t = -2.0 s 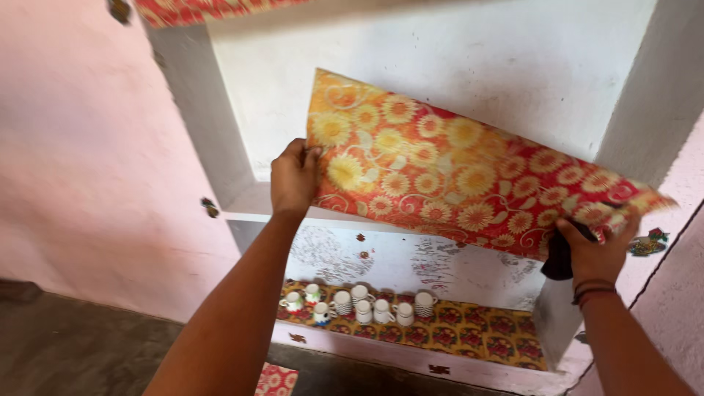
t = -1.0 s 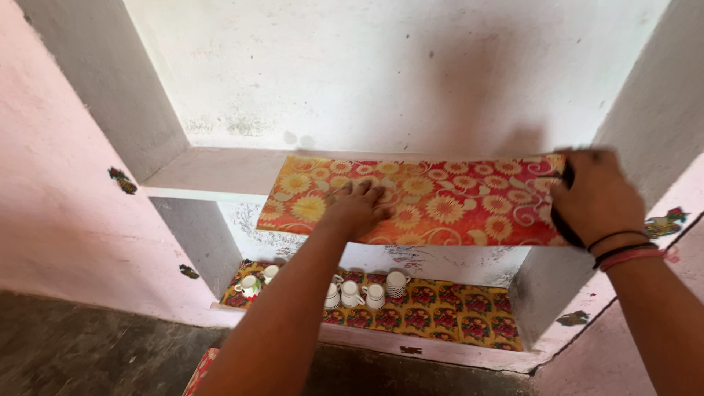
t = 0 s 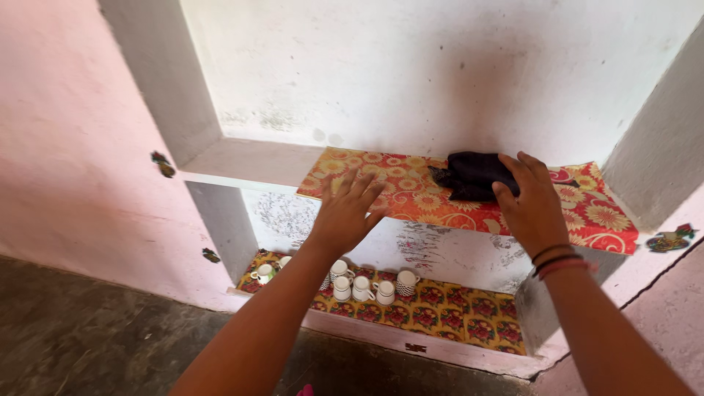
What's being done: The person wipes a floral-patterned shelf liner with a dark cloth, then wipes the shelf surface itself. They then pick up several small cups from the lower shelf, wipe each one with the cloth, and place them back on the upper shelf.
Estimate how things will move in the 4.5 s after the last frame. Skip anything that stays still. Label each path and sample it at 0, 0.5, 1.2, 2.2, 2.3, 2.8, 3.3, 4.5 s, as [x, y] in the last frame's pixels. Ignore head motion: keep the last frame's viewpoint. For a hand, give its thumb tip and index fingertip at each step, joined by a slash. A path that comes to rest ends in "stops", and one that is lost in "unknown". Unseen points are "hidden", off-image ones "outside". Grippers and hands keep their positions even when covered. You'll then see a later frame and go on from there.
dark cloth: [475, 176] [475, 176] [473, 182] [274, 269] [261, 282] [121, 304] [125, 350] [229, 368]
left hand: [385, 213]/[380, 185] [273, 265]/[267, 238] [258, 319]/[252, 297] [277, 256]/[267, 234] [261, 271]/[252, 230] [145, 285]/[147, 271] [156, 365]/[161, 364] [243, 366]/[236, 362]
right hand: [495, 186]/[504, 157] [432, 265]/[429, 234] [475, 186]/[492, 159] [304, 247]/[297, 235] [274, 262]/[265, 248] [103, 322]/[127, 266] [153, 352]/[157, 329] [246, 367]/[251, 352]

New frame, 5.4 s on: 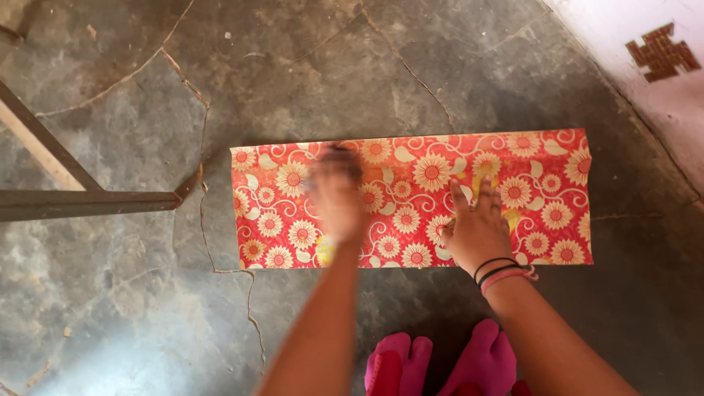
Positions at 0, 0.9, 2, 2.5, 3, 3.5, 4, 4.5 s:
dark cloth: [338, 167] [245, 193] [279, 168] [276, 132] [436, 142] [593, 186] [477, 222] [418, 192]
left hand: [350, 179]/[344, 152] [257, 212]/[252, 182] [282, 195]/[280, 162] [268, 156]/[273, 126] [410, 184]/[412, 143] [396, 195]/[390, 153] stops
right hand: [446, 226]/[457, 180] [442, 230]/[455, 178] [440, 228]/[453, 177] [440, 221]/[456, 175] [423, 158]/[428, 127] [601, 177]/[599, 158] [484, 246]/[482, 229] [438, 220]/[422, 199]

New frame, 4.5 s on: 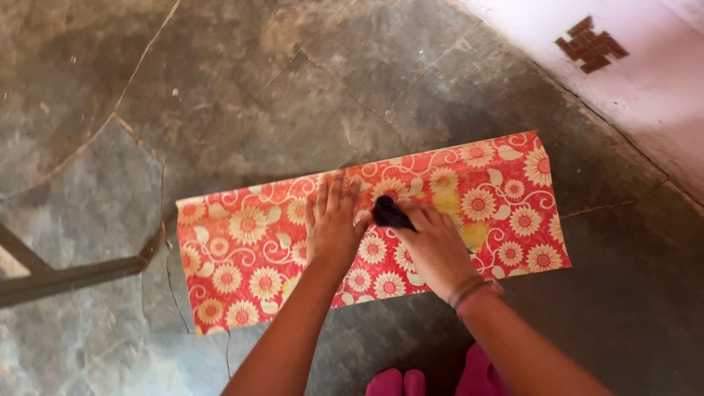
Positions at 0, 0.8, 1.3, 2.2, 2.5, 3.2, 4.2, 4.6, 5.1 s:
red floral shelf liner with yellow stains: [374, 234] [374, 225] [543, 216] hidden hidden hidden hidden hidden hidden
dark cloth: [391, 215] [563, 168] [529, 165] hidden hidden hidden hidden hidden hidden
left hand: [371, 219]/[357, 178] [349, 164]/[350, 161] [429, 152]/[454, 143] unknown
right hand: [415, 241]/[395, 222] [557, 195]/[551, 163] [522, 177]/[495, 107] unknown

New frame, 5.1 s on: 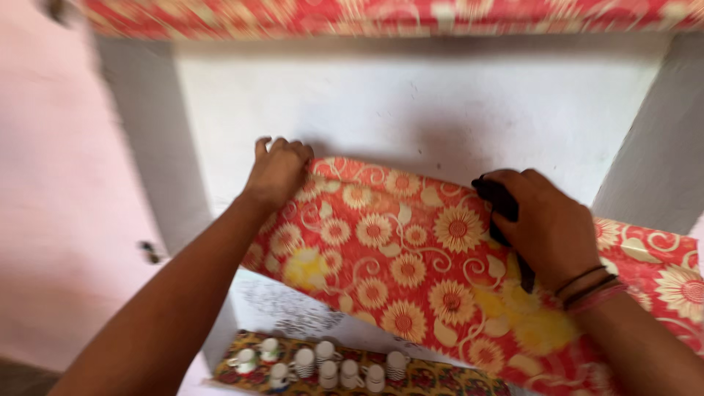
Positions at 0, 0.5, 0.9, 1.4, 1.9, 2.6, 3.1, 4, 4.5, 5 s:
red floral shelf liner with yellow stains: [440, 264] [444, 216] [414, 239] [318, 268] [327, 275] [349, 293] [358, 288] [334, 281] [326, 277] [330, 277]
dark cloth: [498, 206] [511, 206] [495, 222] [396, 214] [369, 214] [391, 255] [471, 267] [496, 285] [497, 287] [524, 284]
left hand: [299, 170]/[307, 164] [307, 154]/[316, 149] [244, 167]/[260, 165] [164, 184]/[178, 178] [181, 196]/[192, 194] [272, 248]/[264, 224] [324, 264]/[318, 248] [309, 259]/[303, 243] stops
right hand: [495, 209]/[491, 180] [504, 205]/[505, 179] [483, 229]/[494, 198] [394, 220]/[396, 193] [369, 221]/[367, 202] [393, 258]/[390, 241] [473, 266]/[470, 242] [504, 285]/[504, 266] [504, 285]/[507, 269] [528, 285]/[517, 254]

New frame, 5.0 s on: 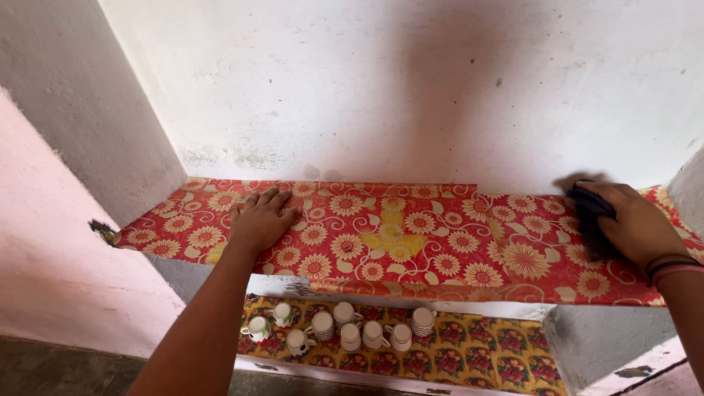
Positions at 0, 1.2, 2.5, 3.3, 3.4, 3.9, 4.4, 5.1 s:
dark cloth: [592, 218] [577, 216] stops
left hand: [296, 213]/[285, 193] [349, 234]/[348, 210] [350, 232]/[345, 205] [233, 210]/[230, 197] [209, 211]/[209, 196] [140, 226]/[143, 227] [139, 242]/[145, 247] [263, 273]/[269, 238]
right hand: [597, 219]/[580, 179] [502, 227]/[498, 206] [393, 282]/[387, 220] [394, 282]/[385, 221] [393, 283]/[385, 220] [399, 282]/[392, 222] [394, 278]/[388, 220] [394, 277]/[386, 220]

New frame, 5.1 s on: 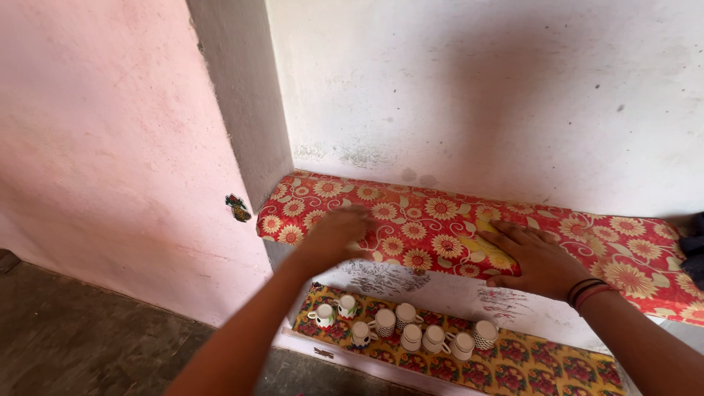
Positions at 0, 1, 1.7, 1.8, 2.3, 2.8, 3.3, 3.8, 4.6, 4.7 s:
left hand: [367, 258]/[374, 227] [256, 214]/[261, 219] [308, 241]/[311, 211] [316, 249]/[324, 212] [315, 242]/[319, 207] [413, 212]/[405, 184] [430, 215]/[421, 194] [330, 186]/[314, 173] [450, 283]/[453, 234] [452, 283]/[457, 234]
right hand: [487, 283]/[481, 229] [488, 283]/[484, 231] [486, 283]/[481, 230] [487, 283]/[485, 232] [493, 276]/[483, 227] [489, 278]/[480, 230] [476, 228]/[480, 207] stops

